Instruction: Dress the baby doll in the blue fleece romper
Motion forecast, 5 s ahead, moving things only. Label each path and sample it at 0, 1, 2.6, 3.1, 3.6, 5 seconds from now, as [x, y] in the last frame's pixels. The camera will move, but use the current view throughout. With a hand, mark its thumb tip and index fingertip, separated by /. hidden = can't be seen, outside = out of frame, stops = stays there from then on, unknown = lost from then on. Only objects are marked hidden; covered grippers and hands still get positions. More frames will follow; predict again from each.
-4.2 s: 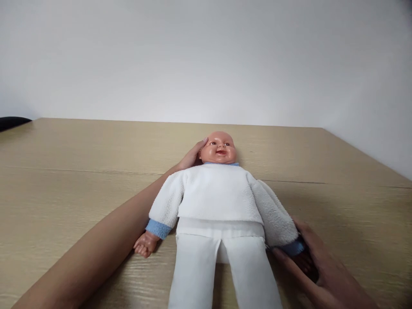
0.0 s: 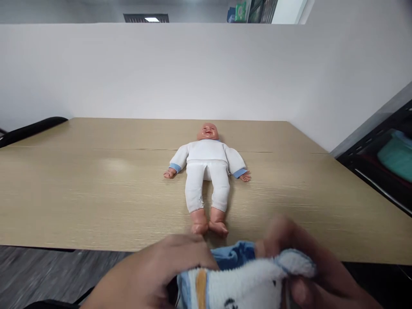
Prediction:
blue fleece romper: [238, 279] [207, 181] [211, 179] [207, 212] [209, 197] [207, 196]
left hand: outside/[215, 296] [196, 161]/[200, 162] [194, 196]/[195, 188] [197, 205]/[197, 211] [199, 186]/[200, 192] [189, 196]/[189, 186]
right hand: [283, 282]/[256, 257] [219, 193]/[199, 175] [219, 209]/[202, 187] [208, 207]/[203, 204] [208, 193]/[208, 192] [212, 203]/[210, 193]

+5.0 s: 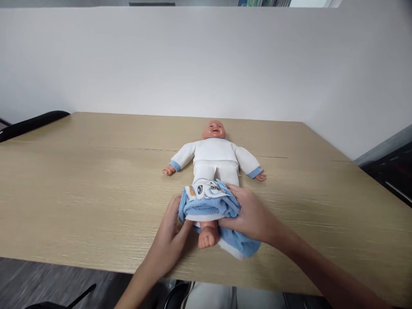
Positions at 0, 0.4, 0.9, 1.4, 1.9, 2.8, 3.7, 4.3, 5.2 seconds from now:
blue fleece romper: [216, 210] [221, 207] [231, 208] [232, 215] [233, 217] [229, 207] [231, 204] [232, 221] [235, 232]
left hand: [195, 210]/[195, 197] [195, 202]/[195, 194] [226, 196]/[223, 175] [239, 195]/[237, 188] [228, 211]/[241, 204] [214, 222]/[231, 213] [238, 207]/[250, 196] [228, 229]/[236, 208] [234, 227]/[232, 208]
right hand: [221, 219]/[219, 208] [233, 208]/[222, 184] [245, 190]/[231, 177] [242, 205]/[238, 202] [253, 222]/[247, 219] [251, 201]/[238, 202] [250, 189]/[241, 185] [242, 219]/[243, 205] [242, 240]/[243, 229]

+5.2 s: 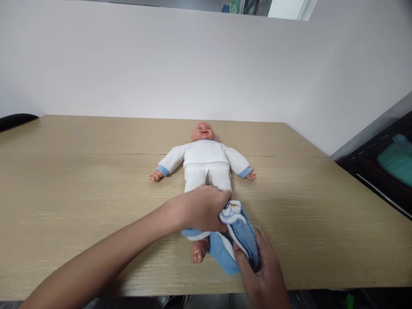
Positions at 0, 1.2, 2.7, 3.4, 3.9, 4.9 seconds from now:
blue fleece romper: [229, 234] [233, 239] [228, 206] [219, 200] [214, 200] [207, 197]
left hand: [227, 229]/[224, 210] [221, 239]/[226, 212] [225, 219]/[219, 194] [200, 191]/[202, 186] [194, 185]/[198, 181] unknown
right hand: [237, 242]/[236, 231] [245, 250]/[245, 240] [253, 216]/[244, 194] [232, 177]/[229, 178] [231, 178]/[227, 179] [230, 170]/[224, 170]

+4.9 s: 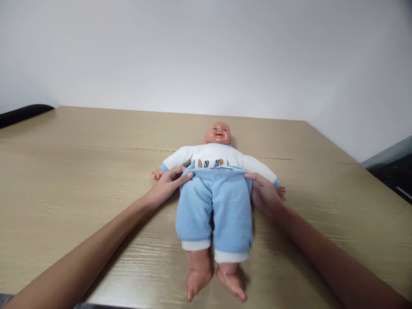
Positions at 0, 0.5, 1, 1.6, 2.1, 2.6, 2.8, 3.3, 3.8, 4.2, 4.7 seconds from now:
right hand: [242, 174]/[236, 173] [236, 171]/[237, 173] [235, 173]/[232, 175] [242, 176]/[234, 175] [243, 179]/[232, 169] [248, 174]/[238, 164] [246, 175]/[237, 166] [245, 175]/[243, 175] [242, 174]/[235, 174] [245, 172]/[238, 171] [245, 197]/[239, 186]

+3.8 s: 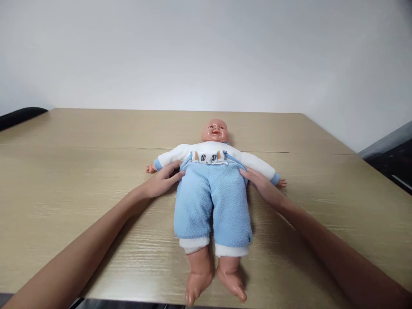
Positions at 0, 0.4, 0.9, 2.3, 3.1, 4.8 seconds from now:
right hand: [237, 168]/[231, 169] [241, 167]/[234, 166] [242, 191]/[235, 180] unknown

